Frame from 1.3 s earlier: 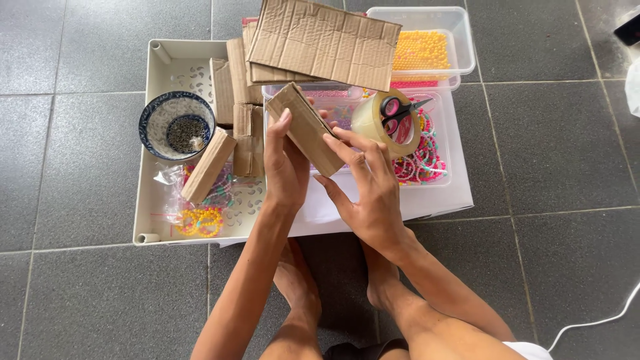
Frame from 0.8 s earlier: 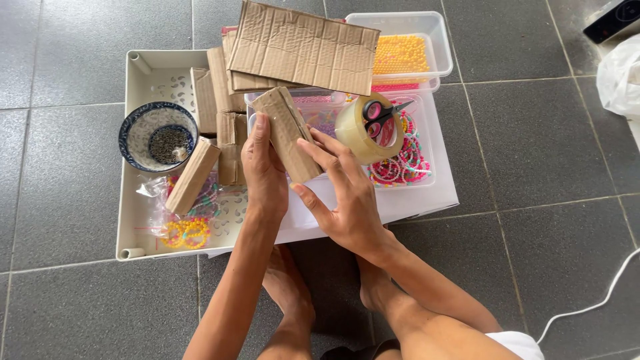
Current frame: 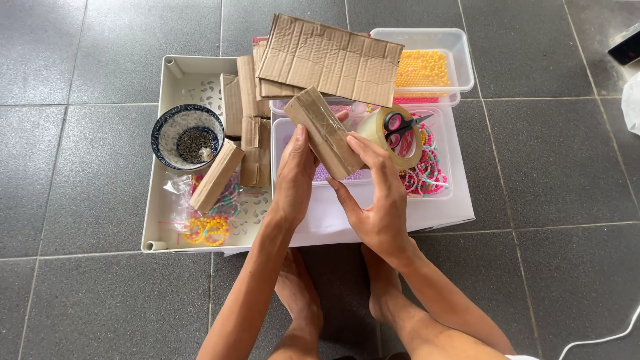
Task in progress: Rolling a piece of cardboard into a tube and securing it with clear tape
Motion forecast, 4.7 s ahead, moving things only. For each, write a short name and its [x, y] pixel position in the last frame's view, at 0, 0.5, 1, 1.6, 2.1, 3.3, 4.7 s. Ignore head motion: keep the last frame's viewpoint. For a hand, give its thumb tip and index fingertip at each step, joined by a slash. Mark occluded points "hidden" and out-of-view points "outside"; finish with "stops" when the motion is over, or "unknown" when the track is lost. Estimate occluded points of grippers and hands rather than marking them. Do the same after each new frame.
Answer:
rolled brown cardboard tube: [324, 133] [328, 133] [327, 137] [325, 136] [323, 137] [303, 129] [313, 154]
left hand: [303, 129]/[324, 102] [319, 138]/[312, 105] [322, 143]/[312, 108] [318, 145]/[310, 108] [318, 139]/[309, 102] [301, 125]/[257, 123] [327, 183]/[315, 146]
right hand: [328, 178]/[350, 139] [332, 177]/[353, 141] [331, 180]/[348, 144] [332, 180]/[351, 143] [334, 179]/[345, 146] [377, 139]/[373, 118] [343, 162]/[343, 160]

